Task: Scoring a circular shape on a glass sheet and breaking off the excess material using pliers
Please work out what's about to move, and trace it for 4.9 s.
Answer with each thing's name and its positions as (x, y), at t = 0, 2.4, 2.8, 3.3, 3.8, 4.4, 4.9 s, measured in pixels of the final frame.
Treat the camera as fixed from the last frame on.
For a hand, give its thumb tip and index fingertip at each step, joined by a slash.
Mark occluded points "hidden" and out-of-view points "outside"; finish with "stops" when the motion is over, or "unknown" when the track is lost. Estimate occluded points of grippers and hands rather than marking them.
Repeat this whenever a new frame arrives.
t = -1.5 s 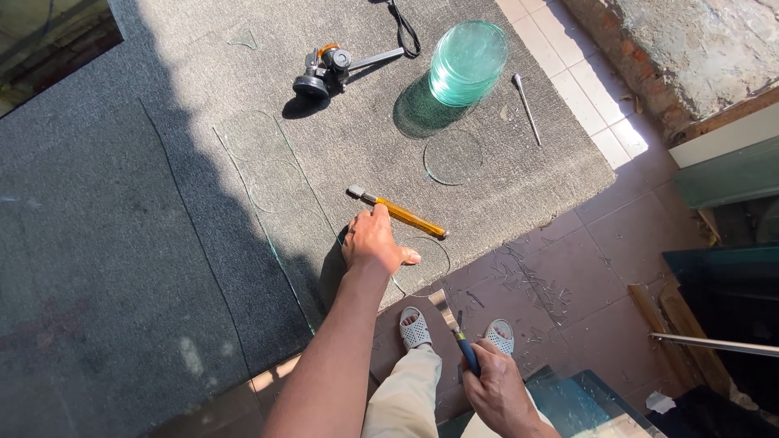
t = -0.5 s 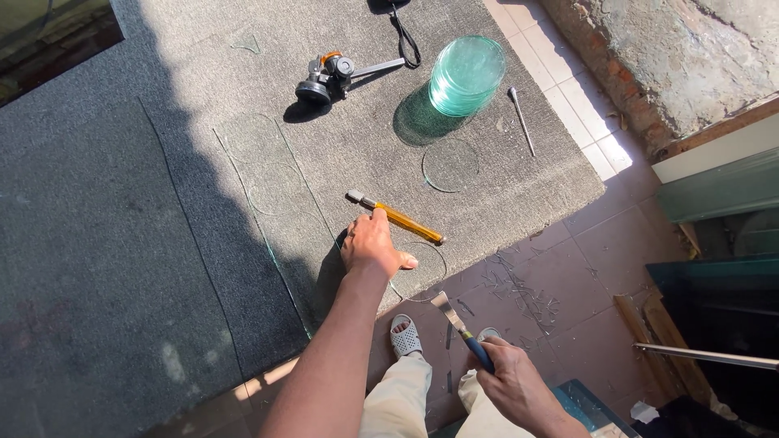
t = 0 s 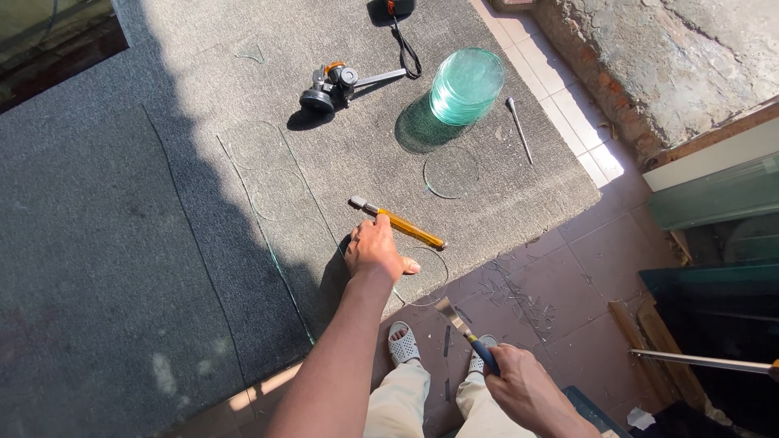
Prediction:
blue-handled pliers: (469, 335) (505, 201) (532, 206) (517, 212) (501, 219) stops
yellow-handled glass cutter: (399, 224) (399, 224) (399, 224) (412, 228) (411, 225) (361, 257) (365, 290)
clear round glass piece: (417, 276) hidden (467, 166) (461, 171) stops
long clear glass strip: (285, 226) (285, 226) (285, 226) (285, 226) (295, 244) (300, 265) (305, 268)
left hand: (421, 267)/(384, 231) (427, 178)/(423, 185) (452, 155)/(441, 156) (371, 357)/(369, 361) (321, 370)/(335, 365) (338, 367)/(351, 375) (343, 366)/(354, 363)
right hand: (481, 368)/(482, 376) (533, 210)/(532, 195) (556, 205)/(555, 200) (427, 221)/(394, 208) (409, 249)/(401, 244) (344, 301)/(345, 300) (344, 335)/(350, 328)

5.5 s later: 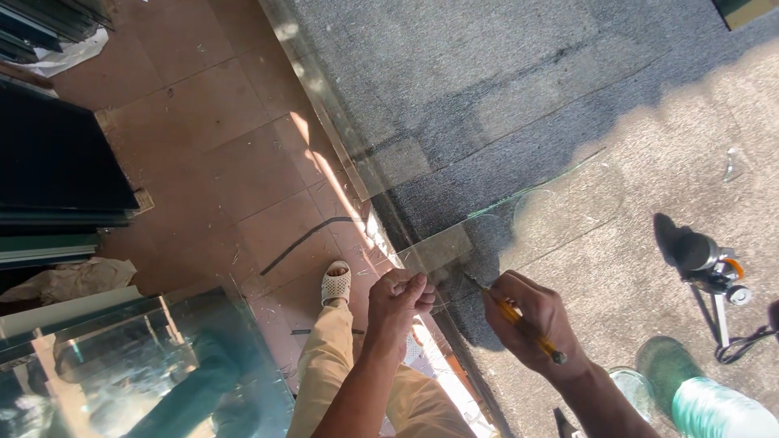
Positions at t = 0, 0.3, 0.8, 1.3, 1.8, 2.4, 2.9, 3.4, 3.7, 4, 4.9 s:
yellow-handled glass cutter: (517, 319) (530, 347) (482, 275) (480, 288) (505, 283) outside outside (645, 435) (622, 416) (613, 437) outside
long clear glass strip: (517, 230) (517, 230) (517, 228) (517, 226) (532, 234) (550, 240) stops
clear round glass piece: hidden hidden hidden hidden (430, 285) (500, 285) (558, 333) (553, 321) (545, 314) (554, 318) outside
left hand: (426, 276)/(424, 282) (427, 274)/(424, 277) (423, 282)/(425, 287) (422, 280)/(424, 289) (416, 291)/(415, 294) (513, 331)/(520, 318) (522, 372)/(512, 369) (533, 298)/(546, 276) (540, 315)/(571, 274) (543, 306)/(570, 277) outside
right hand: (488, 299)/(499, 314) (499, 320)/(521, 338) (459, 258)/(477, 272) (461, 267)/(478, 284) (526, 280)/(508, 228) (712, 400)/(656, 395) (604, 436)/(601, 433) (579, 387)/(578, 407) (568, 381)/(570, 404) (559, 392)/(564, 418) outside

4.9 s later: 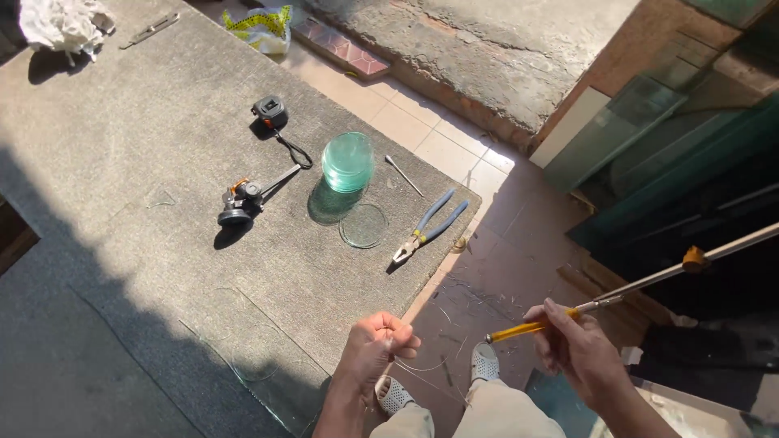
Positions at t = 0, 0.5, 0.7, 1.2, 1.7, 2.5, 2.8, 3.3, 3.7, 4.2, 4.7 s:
yellow-handled glass cutter: (542, 324) (568, 329) (581, 322) (611, 304) (614, 291) (641, 293) (628, 297) (638, 287) (617, 324) (578, 306) (544, 291)
clear round glass piece: (426, 343) (494, 346) (509, 341) (525, 330) (547, 318) (544, 301) (551, 293) (553, 286) (591, 287) (483, 338) (384, 386)
left hand: (415, 332)/(405, 335) (478, 327)/(468, 330) (497, 320)/(489, 322) (513, 309)/(506, 312) (536, 300)/(527, 302) (529, 294)/(516, 296) (540, 291)/(527, 295) (548, 289)/(532, 294) (587, 279)/(577, 275) unknown
right hand: (548, 304)/(522, 316) (588, 313)/(563, 321) (604, 308)/(577, 312) (641, 290)/(613, 290) (647, 275)/(621, 277) (672, 276)/(648, 281) (657, 286)/(639, 286) (669, 285)/(650, 283) (628, 288)/(599, 291) unknown

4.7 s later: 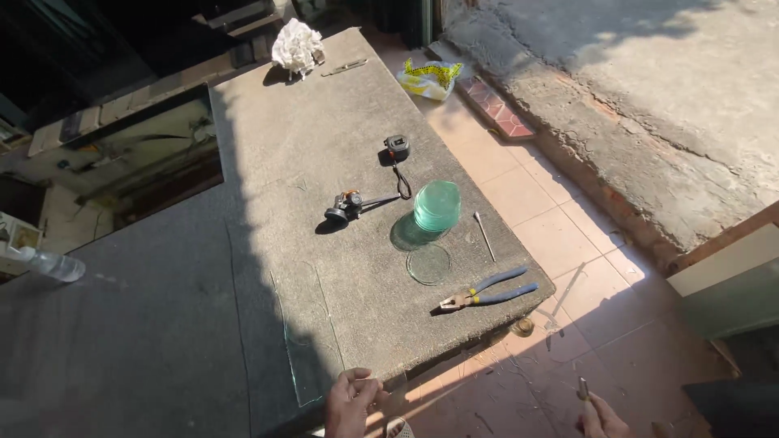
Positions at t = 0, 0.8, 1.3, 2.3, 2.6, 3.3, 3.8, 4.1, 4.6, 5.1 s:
blue-handled pliers: (480, 293) (482, 293) (486, 345) (436, 409) (437, 409) (503, 408) (512, 322) (509, 288) (474, 268) (474, 268)
yellow-handled glass cutter: (587, 399) (371, 265) (371, 265) (371, 265) (371, 265) (371, 265) (371, 265) (371, 265) (371, 265) (375, 282)
clear round glass piece: (385, 387) (369, 343) (392, 343) (398, 345) (398, 345) (393, 346) (434, 259) stops
left hand: (375, 383)/(371, 376) (378, 328)/(373, 321) (395, 338)/(373, 323) (402, 339)/(379, 319) (402, 339)/(379, 319) (395, 337)/(384, 324) (428, 255)/(418, 253) (410, 290)/(397, 283) (331, 407)/(331, 397) (300, 392)/(317, 398)
right hand: (587, 403)/(581, 393) (489, 311)/(476, 284) (501, 369)/(501, 372) (443, 429)/outside (447, 430)/outside outside/(491, 436) (517, 355)/(520, 345) (511, 321)/(521, 304) (399, 289)/(400, 275) (366, 276)/(362, 289)

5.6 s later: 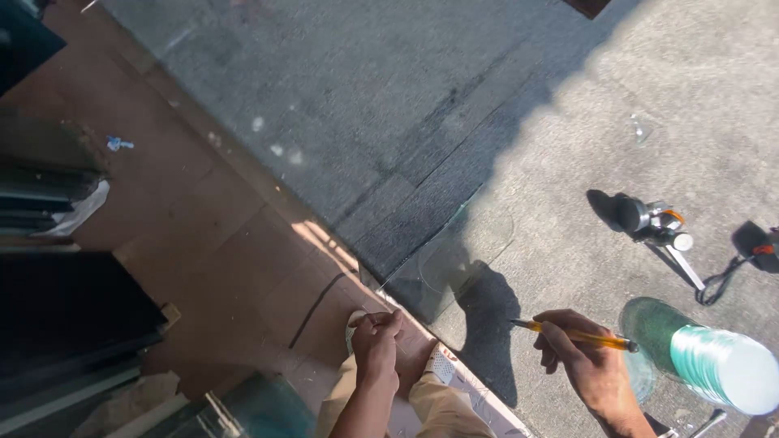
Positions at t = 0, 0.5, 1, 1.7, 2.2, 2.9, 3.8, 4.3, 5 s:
yellow-handled glass cutter: (575, 336) (505, 318) (482, 324) (478, 343) (443, 283) (448, 288) (580, 359) outside (558, 433)
clear round glass piece: hidden hidden hidden hidden hidden hidden (438, 325) (489, 317) (532, 325)
left hand: (398, 312)/(396, 319) (402, 316)/(402, 324) (402, 316)/(403, 318) (398, 314)/(399, 317) (389, 309)/(394, 313) (383, 309)/(395, 303) (433, 336)/(434, 328) (503, 350)/(499, 339) (489, 309)/(501, 276)
right hand: (545, 325)/(533, 324) (468, 318)/(464, 318) (449, 318)/(461, 324) (444, 341)/(464, 351) (411, 285)/(418, 290) (415, 285)/(419, 291) (551, 333)/(544, 339) (629, 425)/(589, 412) (555, 396)/(549, 407)

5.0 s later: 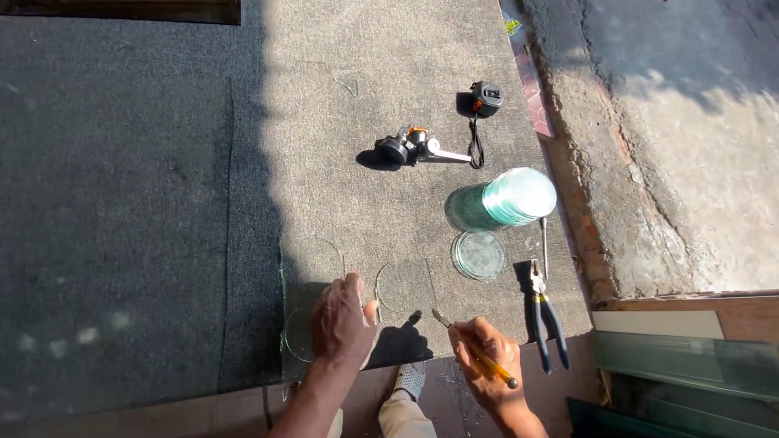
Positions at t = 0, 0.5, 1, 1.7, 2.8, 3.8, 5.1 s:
yellow-handled glass cutter: (477, 350) (459, 342) (463, 354) outside outside outside hidden
clear round glass piece: (405, 290) (402, 289) (407, 291) (448, 418) outside outside hidden
left hand: (370, 310)/(355, 278) (406, 288)/(384, 268) (408, 290)/(379, 259) (449, 391)/(446, 388) outside (524, 437)/(509, 435) unknown
right hand: (453, 332)/(458, 341) (440, 323)/(454, 339) (449, 338)/(467, 347) outside outside outside (623, 221)/(636, 209)

